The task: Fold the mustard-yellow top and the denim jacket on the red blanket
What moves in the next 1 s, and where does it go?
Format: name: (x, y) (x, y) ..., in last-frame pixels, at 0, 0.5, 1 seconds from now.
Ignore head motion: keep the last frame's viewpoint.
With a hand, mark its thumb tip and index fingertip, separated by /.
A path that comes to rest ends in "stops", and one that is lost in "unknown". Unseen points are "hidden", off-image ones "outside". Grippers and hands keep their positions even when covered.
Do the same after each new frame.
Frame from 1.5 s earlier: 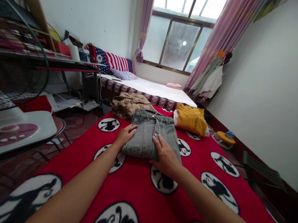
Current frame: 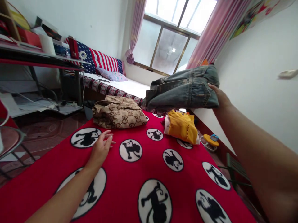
left hand: (113, 135)/(111, 131) (119, 138)/(115, 132) (118, 140)/(117, 132)

